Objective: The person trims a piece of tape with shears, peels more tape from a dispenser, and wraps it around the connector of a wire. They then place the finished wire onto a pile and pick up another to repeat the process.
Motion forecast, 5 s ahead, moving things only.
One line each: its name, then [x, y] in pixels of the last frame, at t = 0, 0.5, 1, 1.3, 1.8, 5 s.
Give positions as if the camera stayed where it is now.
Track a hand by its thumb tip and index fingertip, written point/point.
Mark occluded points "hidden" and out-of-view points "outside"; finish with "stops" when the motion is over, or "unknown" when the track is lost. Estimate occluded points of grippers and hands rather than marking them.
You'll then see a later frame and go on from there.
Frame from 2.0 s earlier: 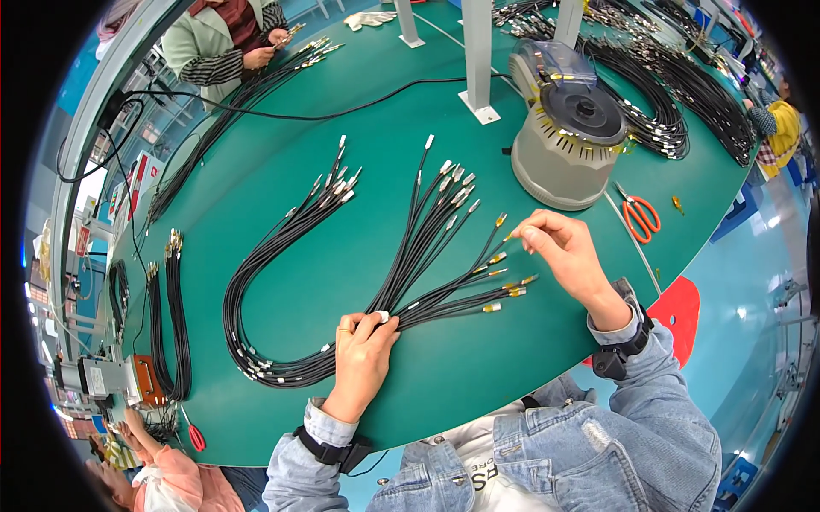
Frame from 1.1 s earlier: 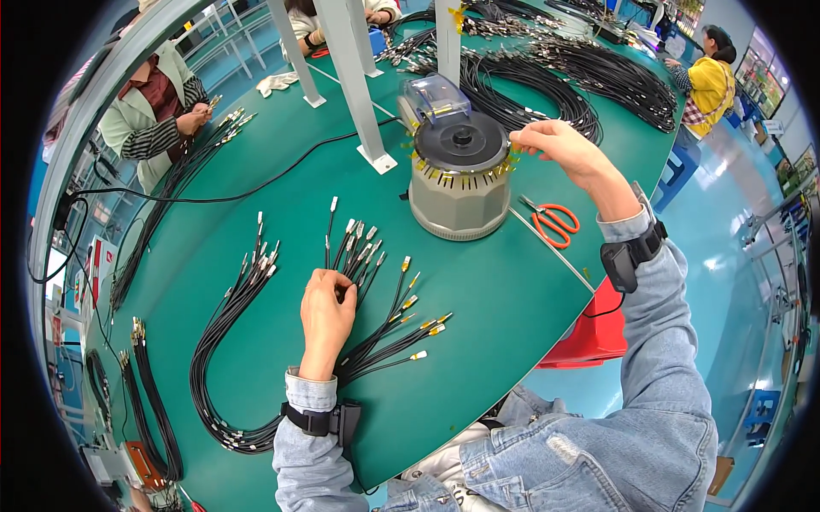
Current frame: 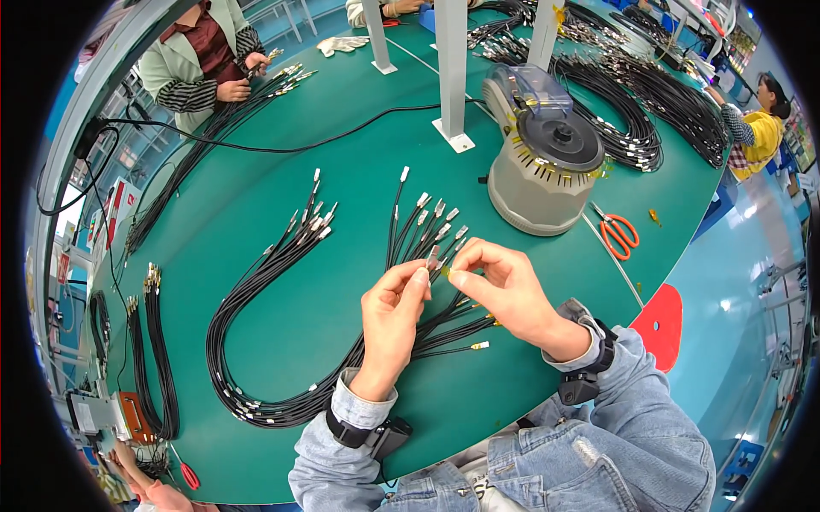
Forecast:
black cable with metal connector: [432, 265] [436, 268] [437, 268] [438, 270] [440, 270] [444, 277]
left hand: [422, 274]/[431, 266] [426, 285]/[437, 286] [426, 285]/[436, 290] unknown

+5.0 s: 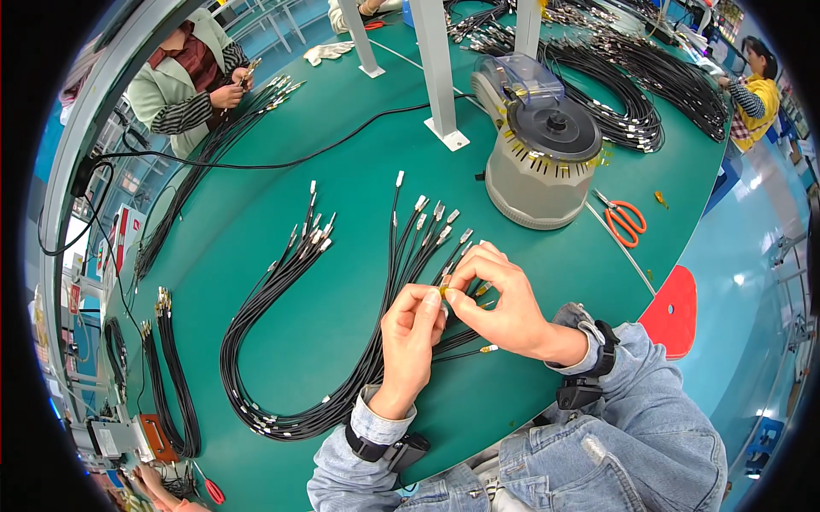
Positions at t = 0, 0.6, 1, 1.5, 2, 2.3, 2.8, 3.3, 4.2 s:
black cable with metal connector: [445, 283] [437, 284] [439, 280] [437, 281] [437, 282] [437, 281] [430, 283] [436, 282] [435, 297]
left hand: [434, 293]/[441, 299] [424, 293]/[438, 306] [426, 291]/[438, 305] [422, 295]/[432, 301] [428, 298]/[424, 299] [429, 298]/[427, 299] [424, 296]/[424, 293] [427, 297]/[435, 296] [424, 299]/[441, 321]

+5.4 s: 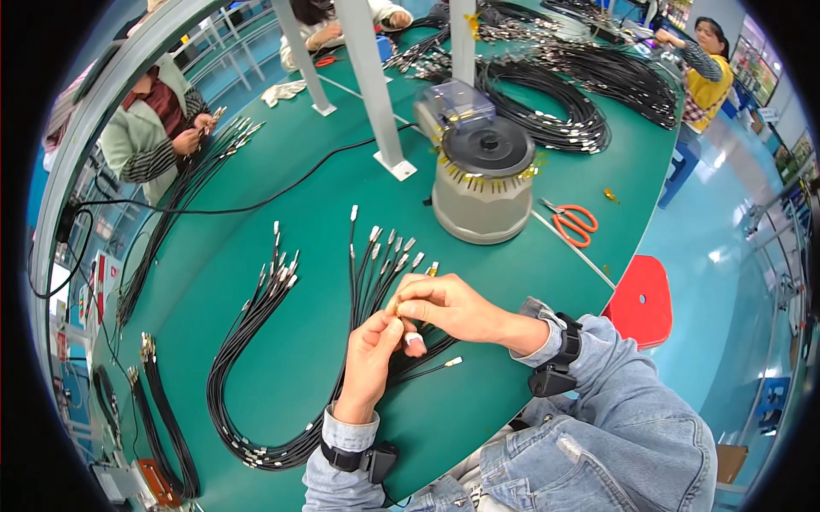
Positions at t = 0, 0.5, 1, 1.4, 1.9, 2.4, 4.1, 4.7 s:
black cable with metal connector: [395, 311] [436, 310] [438, 309] [438, 309] [438, 309] [438, 309] hidden hidden
black cable with metal connector: hidden hidden hidden hidden [364, 291] [386, 288] [392, 293] [399, 293]
small piece of yellow tape: [395, 311] [440, 306] [441, 306] [441, 306] [441, 306] [441, 306] hidden hidden
small piece of yellow tape: hidden hidden [542, 150] [536, 155] [505, 211] [450, 255] [392, 302] [398, 301]
left hand: [402, 323]/[415, 325] [433, 341]/[431, 328] [382, 311]/[375, 304] [377, 308]/[370, 305] [386, 308]/[380, 307] [393, 307]/[388, 306] [388, 310]/[394, 297] [394, 310]/[400, 299]
right hand: [406, 311]/[394, 305] [555, 137]/[551, 143] [542, 146]/[542, 151] [541, 145]/[540, 148] [516, 205]/[513, 213] [459, 252]/[455, 257] [401, 304]/[405, 305] [406, 303]/[411, 304]

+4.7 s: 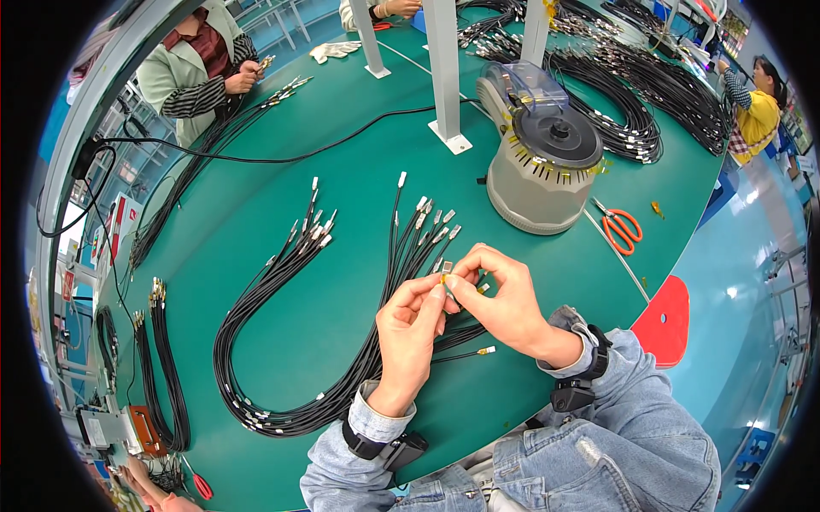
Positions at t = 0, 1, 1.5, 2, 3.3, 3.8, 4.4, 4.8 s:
left hand: [439, 288]/[446, 277] [434, 285]/[445, 283] [434, 286]/[445, 283] [436, 286]/[448, 286] [418, 280]/[433, 294] [430, 285]/[427, 286] [435, 292]/[440, 297] [431, 291]/[443, 299]
right hand: [453, 282]/[457, 284] [454, 281]/[456, 283] [454, 284]/[458, 285] [455, 283]/[459, 284] [447, 287]/[439, 282] [451, 280]/[450, 282] stops

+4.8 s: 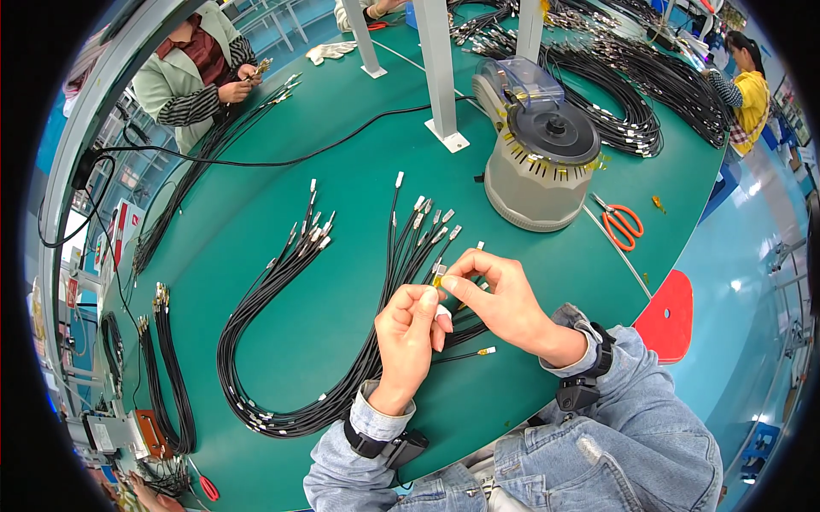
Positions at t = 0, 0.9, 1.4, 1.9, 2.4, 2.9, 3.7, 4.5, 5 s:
black cable with metal connector: [439, 273] [439, 281] [461, 282] [475, 296] [477, 294] [477, 294] hidden hidden hidden
black cable with metal connector: hidden hidden hidden hidden hidden [416, 265] [436, 277] [437, 279] [430, 281]
small piece of yellow tape: [437, 282] [438, 285] [461, 281] [480, 292] [481, 290] [481, 290] hidden hidden hidden
small piece of yellow tape: hidden hidden hidden [595, 158] [611, 135] [480, 255] [433, 288] stops
left hand: [428, 292]/[441, 299] [426, 291]/[444, 310] [452, 295]/[460, 299] [468, 314]/[465, 299] [419, 282]/[412, 274] [427, 288]/[421, 282] [434, 294]/[435, 281] [433, 294]/[437, 286] [416, 284]/[431, 298]
right hand: [448, 282]/[449, 286] [445, 291]/[441, 287] [473, 255]/[461, 256] [607, 147]/[600, 156] [619, 138]/[612, 142] [493, 253]/[492, 258] [444, 295]/[445, 293] stops

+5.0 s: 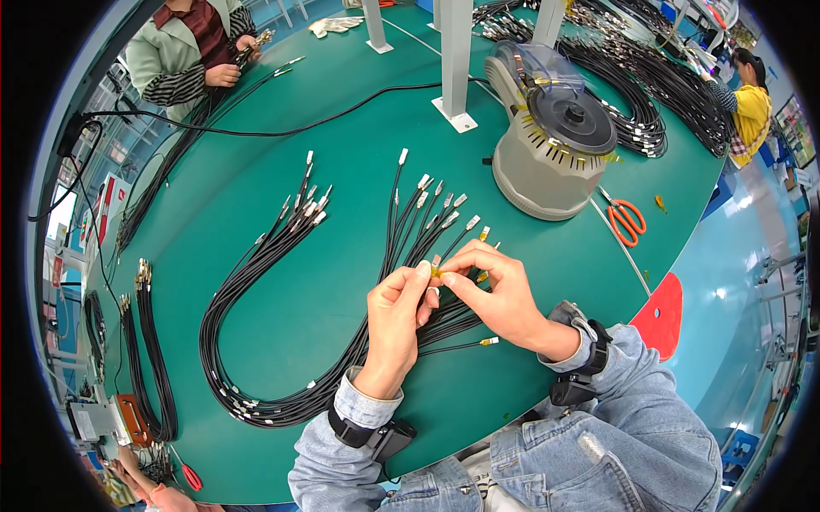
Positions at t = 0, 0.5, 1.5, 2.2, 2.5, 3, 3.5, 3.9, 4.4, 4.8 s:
left hand: [421, 266]/[436, 282] [418, 266]/[433, 281] [427, 270]/[429, 276] [429, 279]/[436, 284] stops

